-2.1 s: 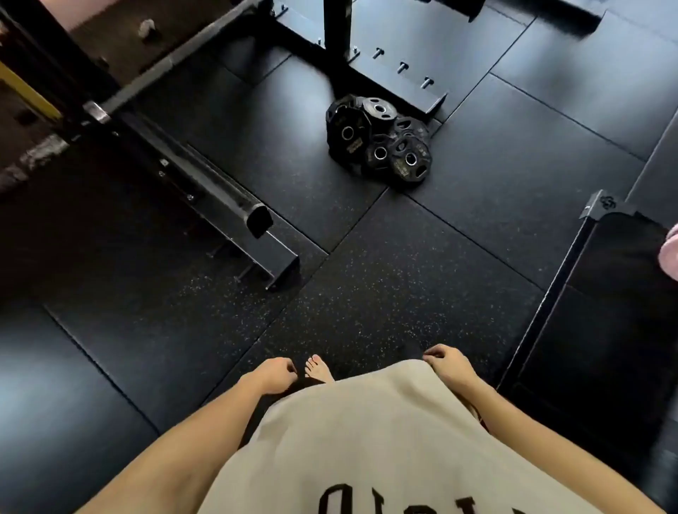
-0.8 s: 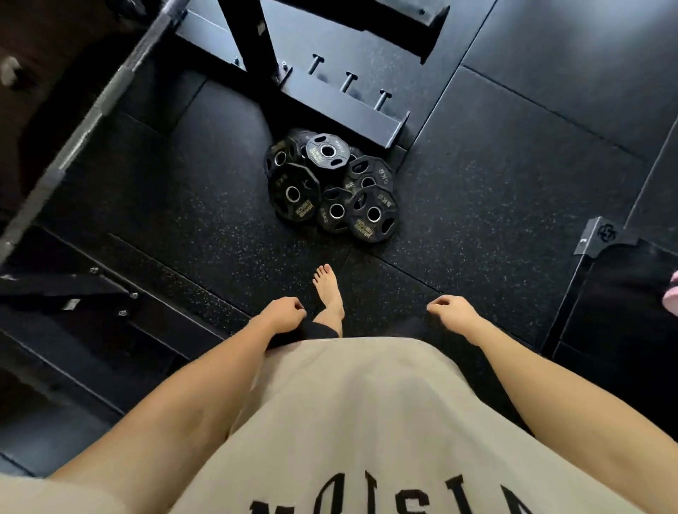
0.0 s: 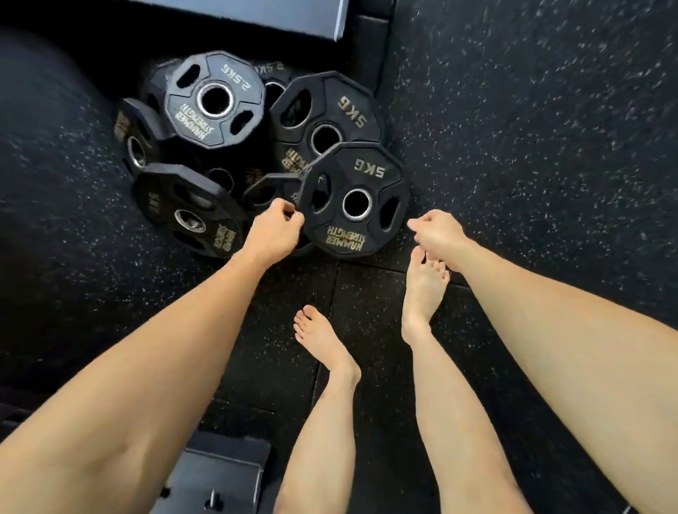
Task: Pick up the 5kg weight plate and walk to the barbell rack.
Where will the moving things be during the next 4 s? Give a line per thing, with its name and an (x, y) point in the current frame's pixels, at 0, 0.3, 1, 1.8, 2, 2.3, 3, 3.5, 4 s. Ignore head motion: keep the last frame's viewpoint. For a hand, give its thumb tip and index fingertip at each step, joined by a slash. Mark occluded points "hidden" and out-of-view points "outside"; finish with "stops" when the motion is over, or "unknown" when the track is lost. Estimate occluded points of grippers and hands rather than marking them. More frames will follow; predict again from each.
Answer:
left hand: (302, 210)/(294, 207) (320, 192)/(302, 177) (307, 211)/(295, 190) unknown
right hand: (411, 219)/(410, 233) (388, 215)/(405, 220) (408, 210)/(425, 207) unknown

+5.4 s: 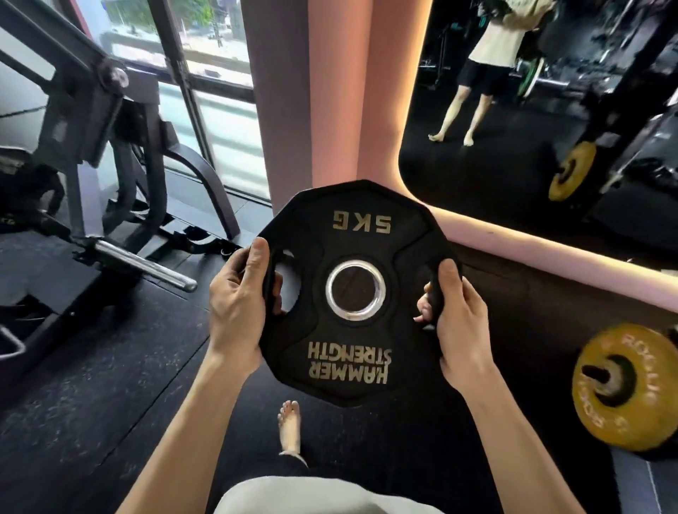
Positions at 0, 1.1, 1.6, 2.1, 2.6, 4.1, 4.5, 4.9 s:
black 5kg Hammer Strength weight plate: (355, 290) (485, 105) (574, 103) outside outside outside outside outside
left hand: (266, 232)/(280, 252) (463, 70)/(463, 83) (576, 68)/(567, 81) outside outside outside outside outside
right hand: (443, 253)/(422, 281) (534, 103)/(517, 119) (622, 99)/(611, 121) outside outside outside outside outside

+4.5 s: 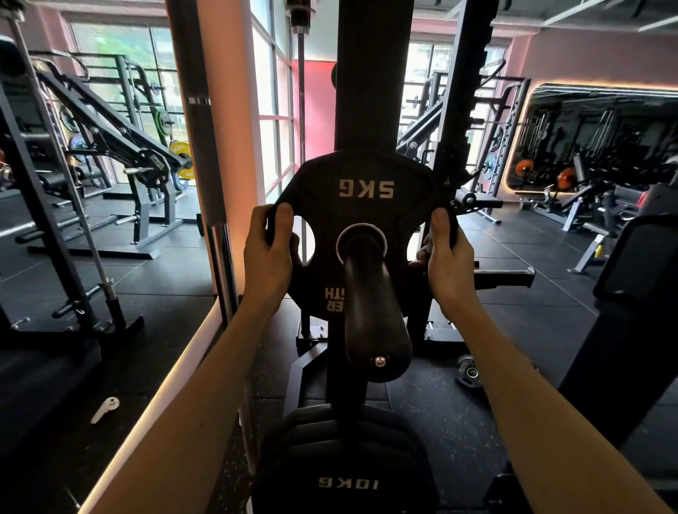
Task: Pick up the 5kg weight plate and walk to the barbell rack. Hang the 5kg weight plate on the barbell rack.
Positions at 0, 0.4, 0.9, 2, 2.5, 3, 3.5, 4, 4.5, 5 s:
left hand: (286, 206)/(289, 216) (287, 246)/(270, 215) (293, 492)/(290, 477) unknown
right hand: (438, 210)/(426, 235) (432, 254)/(436, 243) (450, 471)/(441, 460) unknown

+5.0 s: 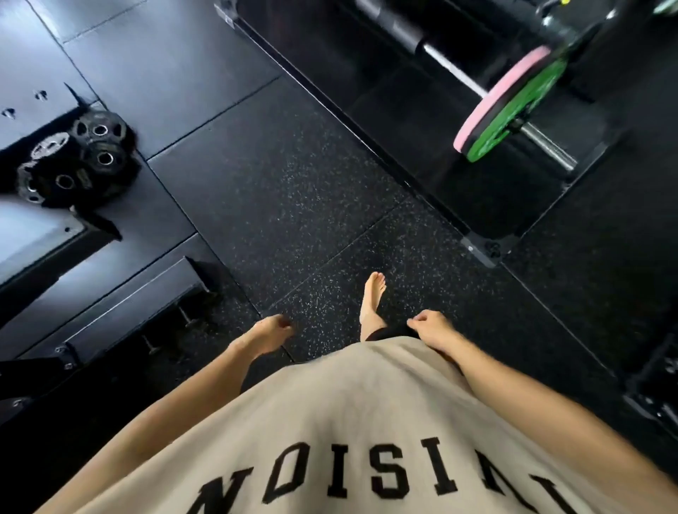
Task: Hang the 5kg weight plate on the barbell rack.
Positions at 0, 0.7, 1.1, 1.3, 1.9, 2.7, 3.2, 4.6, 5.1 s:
black 5kg Hammer Strength weight plate: (34, 187) (34, 187) (34, 187) (34, 187) (34, 187) (34, 187) (62, 180) outside outside
left hand: (292, 329)/(290, 328) (228, 193)/(229, 202) (141, 129)/(144, 138) (122, 111)/(127, 120) (27, 90)/(35, 98) (25, 175)/(32, 177) (75, 200)/(76, 210) outside outside
right hand: (408, 323)/(410, 326) (304, 134)/(310, 138) (203, 60)/(209, 64) (170, 44)/(178, 50) (38, 17)/(50, 23) (17, 126)/(29, 128) (57, 164)/(61, 161) outside outside

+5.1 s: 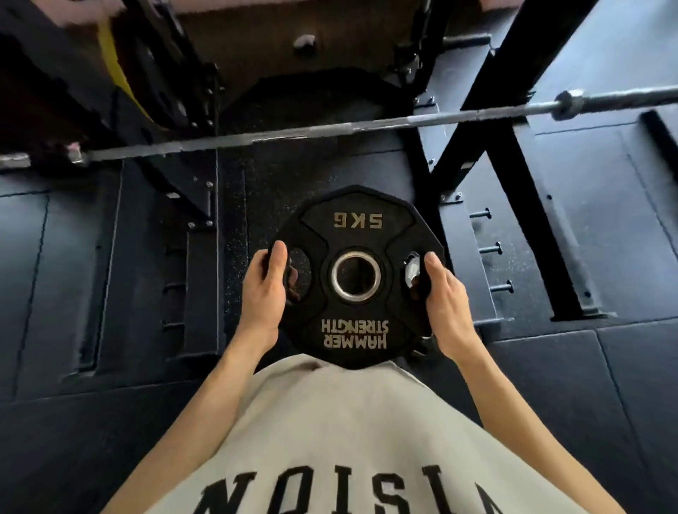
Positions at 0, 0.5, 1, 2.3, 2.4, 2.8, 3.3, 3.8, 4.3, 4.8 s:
black 5kg Hammer Strength weight plate: (356, 277) (157, 485) outside outside outside outside outside outside outside outside
left hand: (279, 246)/(291, 260) outside outside outside outside outside outside outside outside outside
right hand: (427, 252)/(406, 269) (193, 381)/(221, 393) outside outside outside outside outside outside outside outside

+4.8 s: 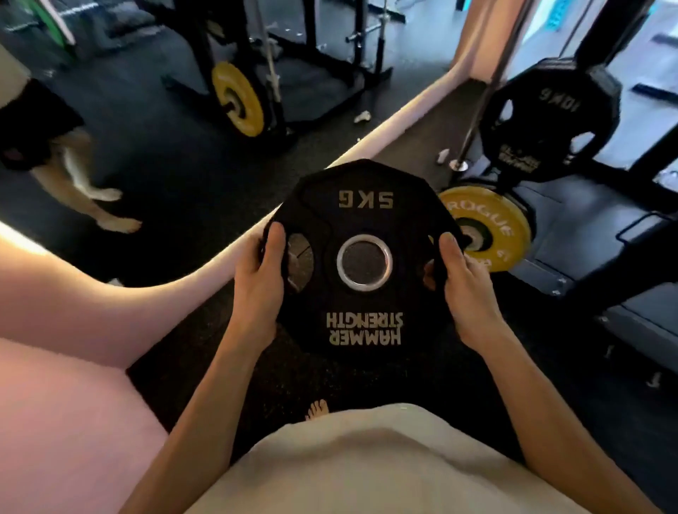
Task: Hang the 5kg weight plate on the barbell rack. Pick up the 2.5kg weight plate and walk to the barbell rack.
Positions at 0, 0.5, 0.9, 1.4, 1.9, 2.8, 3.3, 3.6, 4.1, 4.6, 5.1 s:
black 5kg Hammer Strength weight plate: (363, 263) (486, 177) (596, 49) outside outside outside outside outside outside hidden hidden
left hand: (281, 218)/(293, 225) (433, 80)/(436, 103) outside outside outside outside outside outside (528, 96)/(521, 101) (423, 248)/(415, 252) (420, 342)/(411, 338)
right hand: (446, 224)/(423, 265) (593, 139)/(552, 168) outside outside outside outside outside outside (623, 107)/(609, 118) (477, 280)/(469, 293) (448, 453)/(429, 454)

